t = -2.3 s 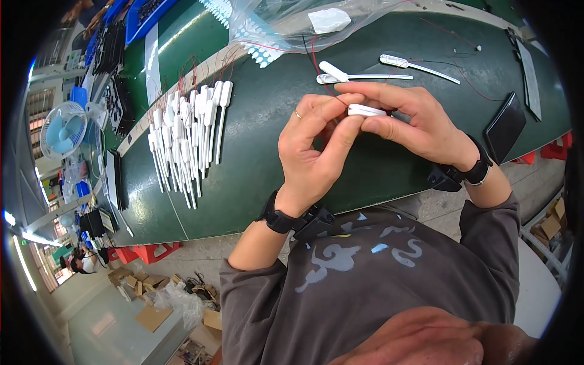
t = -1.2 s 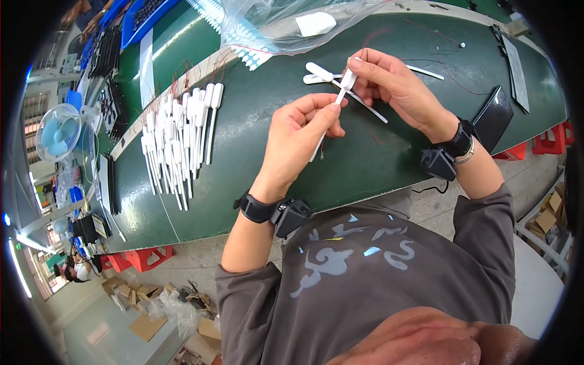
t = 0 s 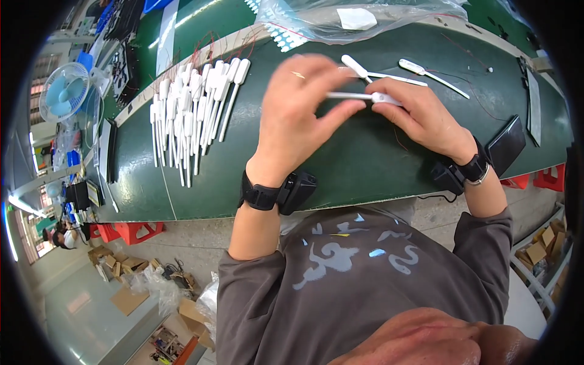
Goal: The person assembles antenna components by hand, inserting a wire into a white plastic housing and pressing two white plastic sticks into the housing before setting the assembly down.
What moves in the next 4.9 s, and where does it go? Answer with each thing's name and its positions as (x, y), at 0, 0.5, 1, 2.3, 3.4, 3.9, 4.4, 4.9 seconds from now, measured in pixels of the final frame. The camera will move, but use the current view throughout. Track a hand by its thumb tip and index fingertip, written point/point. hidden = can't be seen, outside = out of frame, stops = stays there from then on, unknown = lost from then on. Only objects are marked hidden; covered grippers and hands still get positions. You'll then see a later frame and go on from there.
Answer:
white plastic antenna housing with red wire: (360, 97) (354, 75) (360, 76) (355, 114) (349, 114) (351, 96) (354, 102) (359, 86)
left hand: (342, 92)/(340, 82) (304, 58)/(314, 53) (305, 65)/(316, 58) (352, 116)/(358, 118) (357, 103)/(359, 105) (348, 96)/(353, 98) (326, 91)/(333, 100) (321, 80)/(331, 83)
right hand: (379, 104)/(369, 95) (380, 93)/(371, 100) (384, 81)/(374, 85) (382, 98)/(363, 96) (389, 93)/(381, 106) (386, 89)/(377, 102) (386, 103)/(381, 100) (385, 95)/(378, 88)

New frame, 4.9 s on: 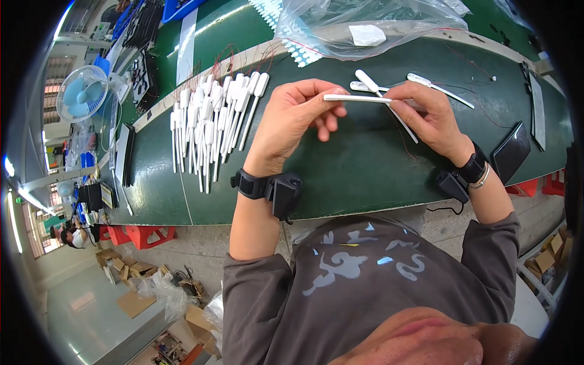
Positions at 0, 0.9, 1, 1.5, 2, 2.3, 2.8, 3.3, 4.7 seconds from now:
white plastic antenna housing with red wire: (370, 99) (381, 86) (379, 87) (373, 100) (369, 114) (371, 102) (374, 97) (374, 108) (377, 94)
left hand: (336, 94)/(345, 97) (332, 77)/(339, 70) (330, 77)/(338, 70) (340, 94)/(345, 85) (359, 117)/(364, 109) (357, 106)/(354, 98) (352, 95)/(348, 90) (352, 101)/(346, 95) (337, 80)/(344, 74)
right hand: (395, 108)/(388, 101) (397, 96)/(390, 89) (396, 96)/(390, 90) (392, 106)/(389, 98) (388, 119)/(384, 112) (389, 108)/(387, 101) (394, 97)/(383, 94) (388, 108)/(383, 120) (391, 106)/(385, 100)

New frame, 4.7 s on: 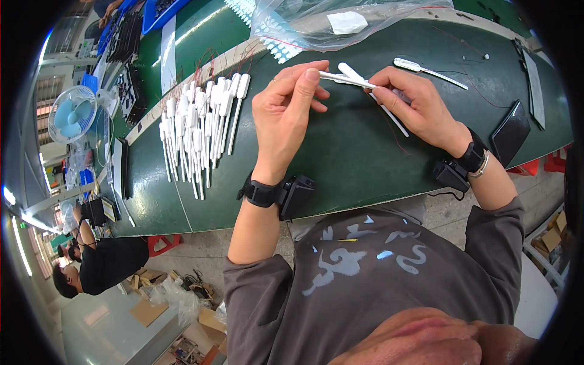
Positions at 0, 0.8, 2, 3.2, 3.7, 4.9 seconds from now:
left hand: (316, 73)/(325, 66) (311, 72)/(314, 77) (311, 71)/(313, 68) (314, 79)/(293, 53) (313, 78)/(298, 52) (331, 82)/(329, 73)

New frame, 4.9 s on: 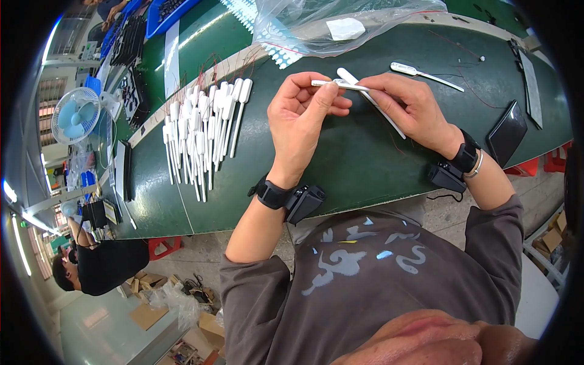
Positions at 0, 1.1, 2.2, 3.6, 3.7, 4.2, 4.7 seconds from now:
left hand: (330, 87)/(328, 77) (322, 83)/(325, 69) (350, 96)/(339, 74) (331, 85)/(324, 69) (332, 85)/(325, 67) (320, 85)/(326, 73) (339, 90)/(334, 85)

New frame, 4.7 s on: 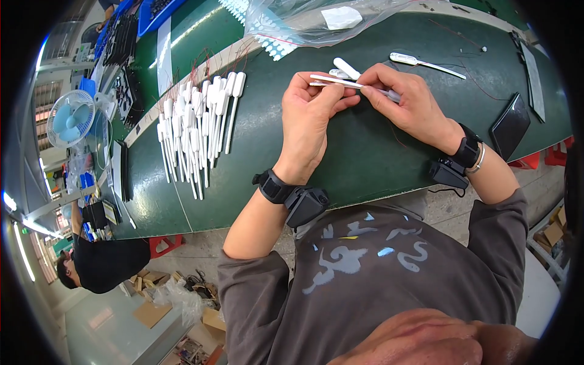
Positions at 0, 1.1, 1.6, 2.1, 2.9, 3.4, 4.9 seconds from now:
left hand: (337, 81)/(331, 76) (343, 82)/(338, 66) (341, 81)/(336, 62) (325, 75)/(330, 66) (327, 76)/(325, 70) (321, 76)/(317, 64) (320, 76)/(317, 67)
right hand: (367, 92)/(364, 84) (369, 93)/(369, 89) (370, 90)/(365, 93) (371, 81)/(371, 110) (373, 77)/(372, 104) unknown

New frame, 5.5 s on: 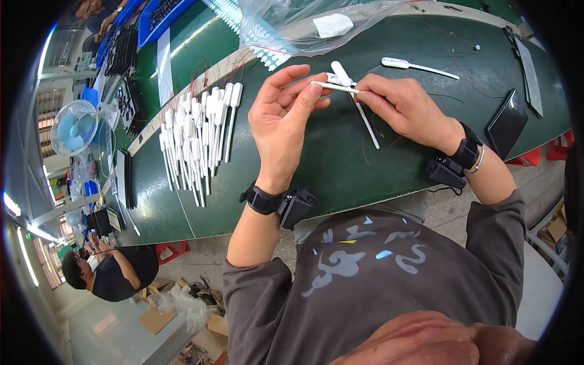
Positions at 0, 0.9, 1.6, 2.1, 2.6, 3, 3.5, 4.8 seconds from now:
white plastic antenna housing with red wire: (351, 90) (369, 87) (362, 77) (357, 71) (354, 74) (356, 88) (346, 79) (339, 99)
left hand: (314, 86)/(307, 67) (338, 99)/(333, 91) (370, 125)/(354, 120) (309, 87)/(317, 103) (313, 88)/(314, 94) (328, 103)/(327, 96) (319, 97)/(316, 90) (331, 109)/(329, 97)
right hand: (362, 99)/(360, 97) (395, 87)/(381, 80) (385, 114)/(378, 111) (393, 59)/(376, 37) (378, 74)/(369, 63) (372, 85)/(359, 77) (383, 53)/(374, 33) (374, 96)/(367, 82)

